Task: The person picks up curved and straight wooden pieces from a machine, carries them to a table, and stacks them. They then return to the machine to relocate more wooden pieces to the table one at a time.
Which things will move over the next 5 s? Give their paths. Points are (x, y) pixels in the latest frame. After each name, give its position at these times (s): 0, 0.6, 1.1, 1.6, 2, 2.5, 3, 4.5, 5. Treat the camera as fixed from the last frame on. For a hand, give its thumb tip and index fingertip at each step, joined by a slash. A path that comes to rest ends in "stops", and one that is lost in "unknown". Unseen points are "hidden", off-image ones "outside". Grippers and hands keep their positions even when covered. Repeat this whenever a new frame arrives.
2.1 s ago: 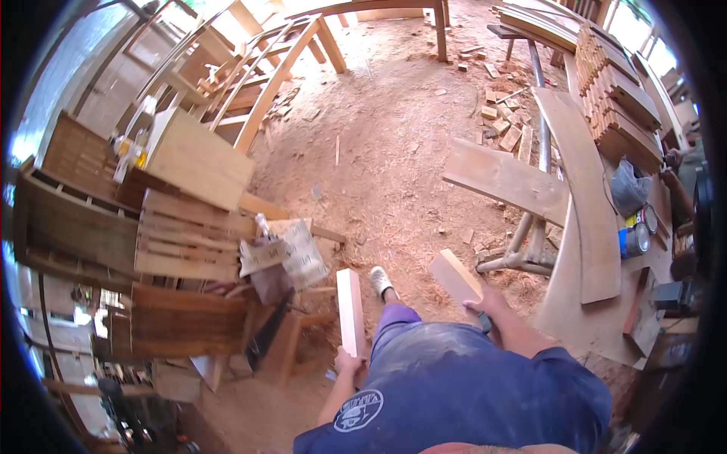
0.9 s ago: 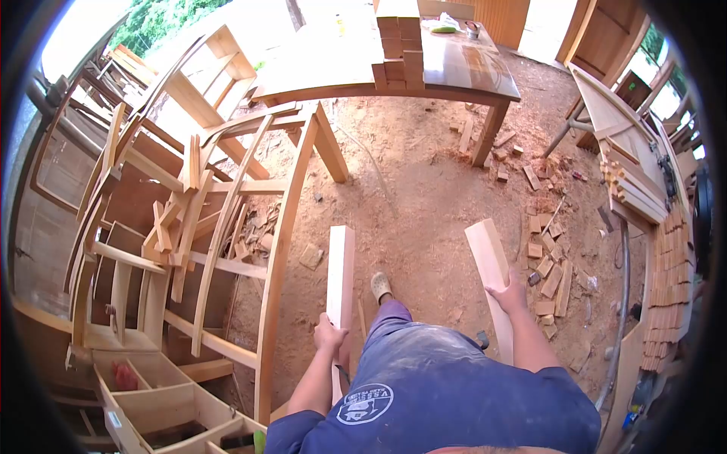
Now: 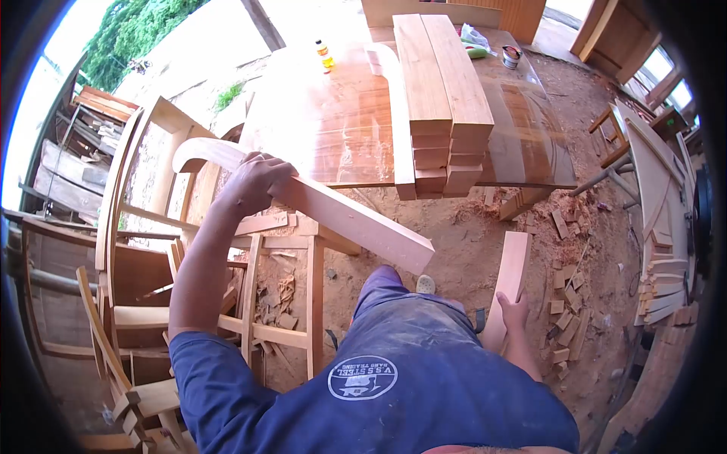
curved wooden piece with mortise slot: (307, 197) (382, 96) (393, 92) (402, 101) (400, 99) (400, 99) (400, 99) hidden hidden
curved wooden piece with mortise slot: (508, 289) (448, 298) (424, 327) (481, 285) (477, 259) (403, 270) (367, 86) (392, 69) (394, 92)
left hand: (269, 189)/(291, 175) (370, 83)/(387, 86) (379, 77)/(374, 65) (395, 93)/(397, 101) (412, 274)/(430, 237) (361, 232)/(377, 201) (353, 76)/(368, 64) (360, 27)/(365, 26) (366, 46)/(373, 50)
right hand: (500, 297)/(521, 291) (427, 310)/(453, 323) (398, 326)/(412, 348) (465, 289)/(492, 302) (452, 274)/(505, 269) (499, 438)/(569, 402) (389, 210)/(436, 216) (388, 183)/(411, 186) (394, 184)/(414, 190)

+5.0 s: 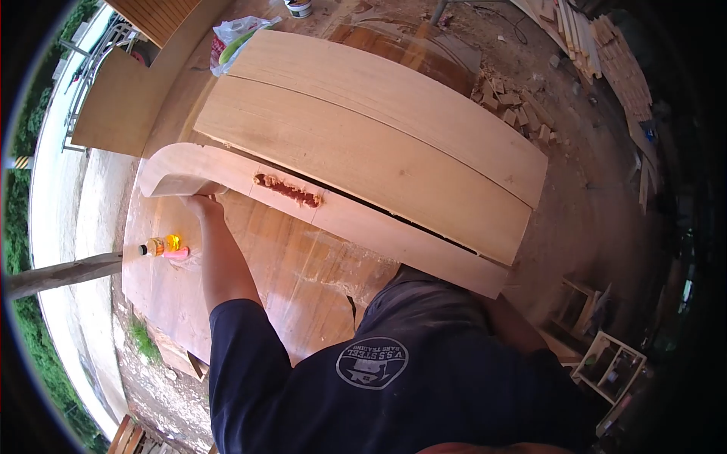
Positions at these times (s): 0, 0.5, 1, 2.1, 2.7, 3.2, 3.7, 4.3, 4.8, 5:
left hand: (180, 187)/(188, 178) (181, 195)/(197, 184) (422, 231)/(411, 227) (594, 218)/(590, 214) (632, 255)/(629, 253) (679, 237)/(678, 238) (697, 218)/(697, 219) (693, 172)/(693, 171) (654, 135)/(651, 134) (645, 121)/(643, 120)
right hand: (441, 265)/(451, 243) (438, 259)/(446, 236) (485, 273)/(486, 266) (584, 311)/(582, 312) (621, 297)/(619, 298) (637, 274)/(636, 275) (657, 244)/(656, 244) (652, 207)/(652, 208) (663, 157)/(662, 158) (661, 136)/(660, 136)

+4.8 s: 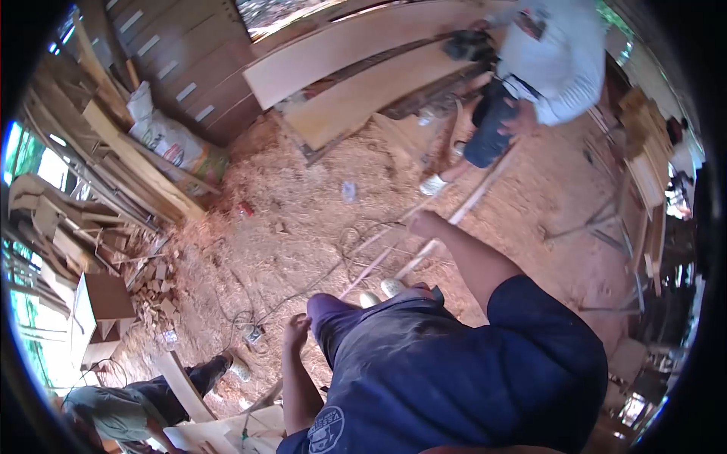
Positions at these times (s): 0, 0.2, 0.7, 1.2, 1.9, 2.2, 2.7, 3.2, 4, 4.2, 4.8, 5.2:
pale curved wooden piece: hidden hidden hidden hidden hidden hidden (306, 40) (283, 22) (310, 16) stops
yellowish curved wooden piece with slots: hidden hidden hidden hidden hidden hidden hidden hidden hidden (301, 41) (298, 36) (289, 8)
left hand: (311, 317)/(307, 314) (271, 300)/(270, 304) (197, 214)/(198, 216) (193, 127)/(193, 130) (259, 30)/(260, 33) (289, 24)/(289, 26) (296, 44)/(298, 40) (287, 17)/(285, 19) (299, 37)/(303, 32) (304, 41)/(307, 40) (289, 38)/(294, 35) (283, 14)/(281, 11)
right hand: (410, 229)/(414, 229) (331, 183)/(334, 181) (239, 163)/(245, 159) (189, 65)/(192, 65) (283, 34)/(290, 37) (306, 17)/(315, 14) (307, 20)/(316, 16) (305, 18)/(316, 15) (311, 13)/(321, 11) stops

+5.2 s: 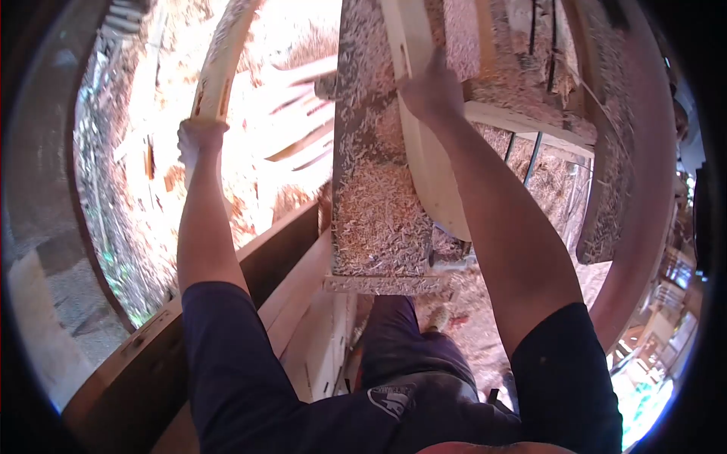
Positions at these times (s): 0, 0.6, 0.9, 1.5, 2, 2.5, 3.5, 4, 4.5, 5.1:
pale curved wooden piece: (420, 91) (510, 374) (497, 402) (505, 397) (540, 380) (597, 349) (628, 326) (629, 333) (623, 347) (612, 370)
yellowish curved wooden piece with slots: (212, 96) (183, 21) (568, 444) (625, 412) (669, 332) (661, 291) (658, 285) (650, 312) (640, 335) (627, 363)
left hand: (226, 129)/(199, 125) (229, 22)/(247, 21) (561, 436)/(564, 386) (614, 421)/(635, 399) (654, 351)/(664, 336) (659, 298)/(664, 289) (662, 285)/(663, 279) (654, 314)/(655, 309) (644, 336)/(644, 333) (631, 364)/(631, 362)
right hand: (408, 86)/(439, 57) (501, 381)/(516, 362) (492, 404)/(500, 396) (498, 407)/(498, 402) (535, 387)/(528, 387) (597, 352)/(591, 354) (633, 321)/(629, 322) (634, 329)/(629, 331) (628, 345)/(625, 345) (619, 364)/(617, 364)

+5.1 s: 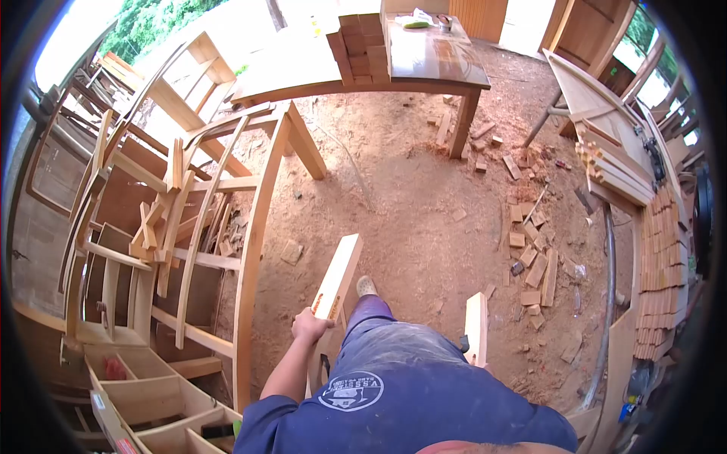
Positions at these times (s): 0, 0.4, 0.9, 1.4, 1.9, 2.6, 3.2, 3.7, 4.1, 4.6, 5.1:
pale curved wooden piece: (477, 335) (431, 235) (426, 141) (435, 10) outside outside outside (342, 1) stops
yellowish curved wooden piece with slots: (329, 297) (287, 185) (263, 91) (289, 72) (292, 68) (280, 67) (280, 67) (280, 67) (280, 67) (291, 56) (315, 48)
left hand: (334, 325)/(314, 315) (276, 198)/(264, 187) (258, 90)/(247, 85) (276, 70)/(271, 66) (277, 65)/(275, 60) outside outside/(331, 2) (331, 1)/outside (324, 15)/(329, 11) (284, 53)/(287, 49) (313, 44)/(318, 44)
right hand: (467, 370)/(474, 369) (427, 264)/(439, 264) (420, 143)/(426, 146) (418, 8)/outside outside outside outside (338, 1)/outside stops

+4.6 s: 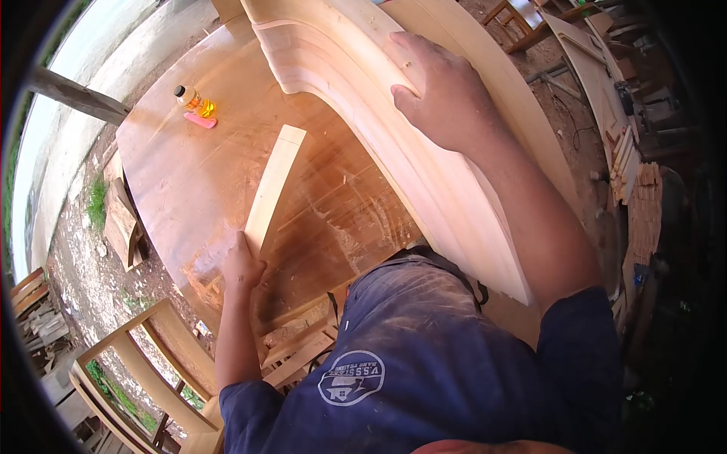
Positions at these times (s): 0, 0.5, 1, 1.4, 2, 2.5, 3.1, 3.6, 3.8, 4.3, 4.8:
yellowish curved wooden piece with slots: (252, 238) (306, 202) (373, 174) (370, 167) (376, 173) (408, 250) hidden hidden hidden hidden hidden
left hand: (258, 263)/(246, 244) (314, 212)/(327, 205) (380, 188)/(390, 186) (365, 155)/(341, 145) (363, 170)/(353, 160) (399, 246)/(401, 246) (546, 277)/(544, 271) (570, 343)/(569, 339) (570, 351)/(569, 347) (584, 357)/(583, 354) (596, 341)/(593, 341)
right hand: (407, 85)/(409, 40) (403, 83)/(404, 39) (406, 84)/(408, 41) (404, 81)/(406, 40) (405, 87)/(417, 42) (585, 300)/(588, 295) (512, 371)/(507, 374) (519, 380)/(519, 380) (532, 384)/(531, 384) (560, 393)/(559, 393) (568, 392)/(568, 392)

